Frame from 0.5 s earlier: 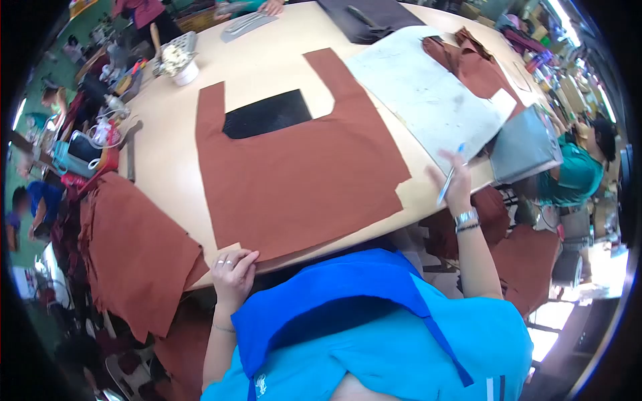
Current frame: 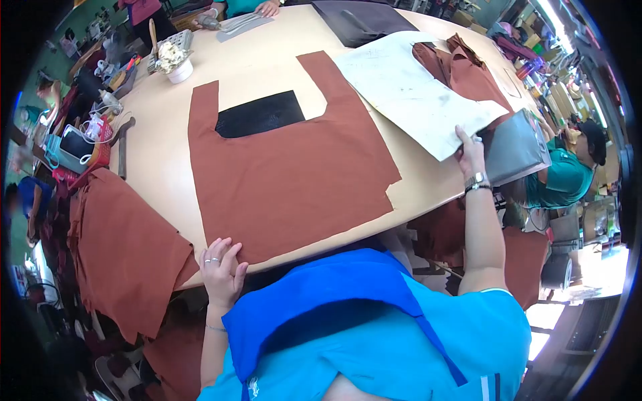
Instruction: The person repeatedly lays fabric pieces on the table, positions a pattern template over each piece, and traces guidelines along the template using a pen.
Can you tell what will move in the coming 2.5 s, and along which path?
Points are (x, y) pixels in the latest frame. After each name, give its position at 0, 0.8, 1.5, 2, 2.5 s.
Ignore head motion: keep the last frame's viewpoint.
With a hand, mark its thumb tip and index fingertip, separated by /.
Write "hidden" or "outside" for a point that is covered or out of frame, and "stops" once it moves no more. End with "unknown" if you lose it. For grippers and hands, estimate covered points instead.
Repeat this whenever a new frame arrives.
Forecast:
white pattern template: (421, 98) (337, 76) (292, 178) stops
blue and white pen: (475, 139) (489, 53) (403, 164) (399, 160) (399, 157)
left hand: (248, 262)/(237, 246) (215, 141)/(248, 138) (213, 206)/(198, 191) stops
right hand: (456, 128)/(458, 129) (424, 21)/(399, 22) (380, 167)/(388, 146) (377, 162)/(386, 141) (381, 158)/(387, 145)

